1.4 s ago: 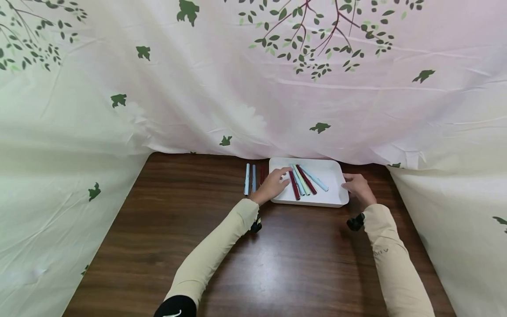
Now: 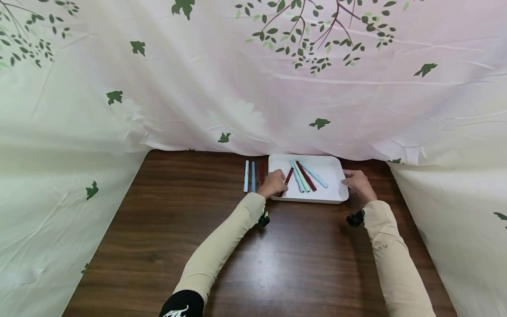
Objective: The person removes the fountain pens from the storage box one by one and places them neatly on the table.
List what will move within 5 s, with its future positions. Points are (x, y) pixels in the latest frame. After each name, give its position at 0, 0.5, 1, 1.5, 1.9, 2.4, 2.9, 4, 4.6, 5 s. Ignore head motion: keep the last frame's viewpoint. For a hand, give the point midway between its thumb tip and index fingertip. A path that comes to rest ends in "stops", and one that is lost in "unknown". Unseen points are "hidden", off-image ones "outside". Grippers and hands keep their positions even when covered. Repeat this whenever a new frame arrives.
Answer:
dark red fountain pen: (287, 180) (283, 181) (292, 180) (288, 177) (282, 173) (271, 171) (262, 171) (240, 175) stops
left hand: (289, 186) (287, 187) (296, 184) (292, 178) (287, 175) (276, 173) (267, 172) (245, 174) (243, 178) (243, 178)

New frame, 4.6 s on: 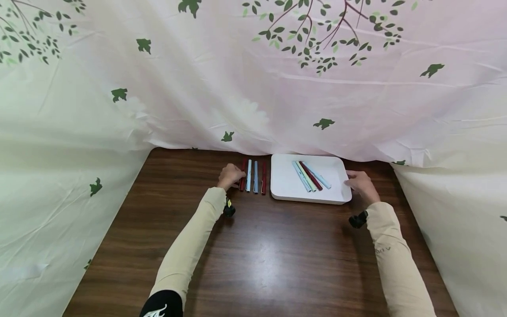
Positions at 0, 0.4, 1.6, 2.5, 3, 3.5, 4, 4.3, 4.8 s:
light blue fountain pen: (301, 176) (301, 176) (301, 176) (301, 176) (301, 176) (301, 176) (299, 178) (294, 176) (288, 180)
left hand: (246, 175) (245, 176) (256, 160) (284, 155) (305, 169) (310, 184) (304, 187) (297, 187) (289, 186)

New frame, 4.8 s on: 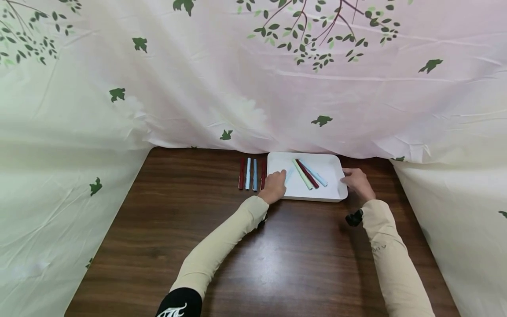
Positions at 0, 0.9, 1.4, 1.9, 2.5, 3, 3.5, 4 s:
light blue fountain pen: (287, 178) (288, 180) (283, 175) (278, 172) (266, 168) (250, 167) (235, 172) (235, 173)
left hand: (287, 184) (292, 179) (288, 177) (282, 173) (269, 168) (252, 170) (238, 174) (238, 176)

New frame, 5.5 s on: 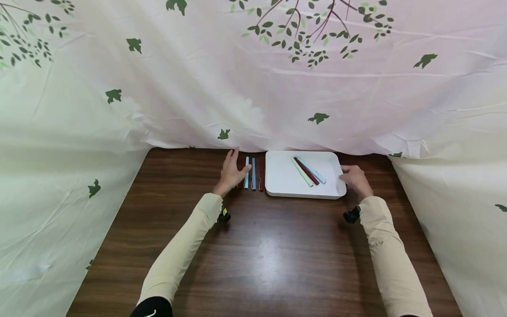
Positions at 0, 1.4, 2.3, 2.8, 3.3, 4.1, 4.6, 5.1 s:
pale green fountain pen: (302, 173) (302, 173) (302, 173) (302, 173) (301, 172) (288, 172) (286, 177) (285, 182)
left hand: (247, 155) (287, 174) (301, 183) (309, 184) (311, 186) (289, 179) (285, 183) (284, 183)

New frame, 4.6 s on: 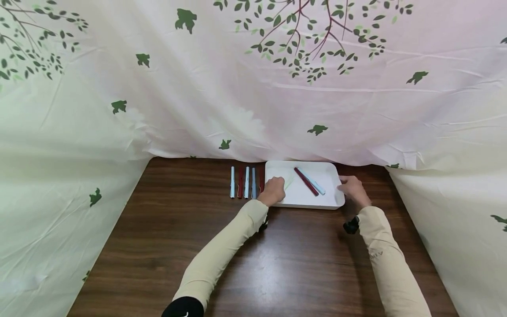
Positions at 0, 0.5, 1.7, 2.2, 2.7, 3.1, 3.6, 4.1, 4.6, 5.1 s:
pale green fountain pen: (286, 186) (285, 191) (274, 170) (262, 173) (252, 172) (242, 172) (228, 177) stops
left hand: (285, 192) (283, 192) (279, 173) (268, 175) (256, 175) (246, 175) (231, 180) (228, 184) (228, 183) (231, 172)

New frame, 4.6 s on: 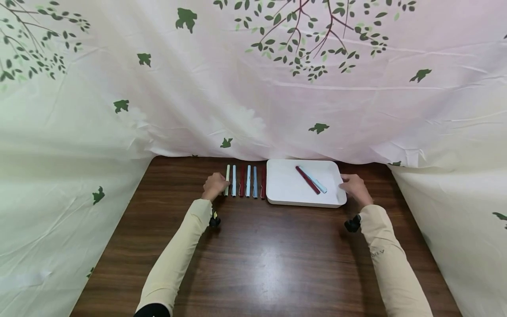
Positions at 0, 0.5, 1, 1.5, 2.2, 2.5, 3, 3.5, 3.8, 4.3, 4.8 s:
left hand: (229, 183) (232, 172) (248, 165) (261, 166) (287, 173) (296, 179) (308, 187) (315, 189) stops

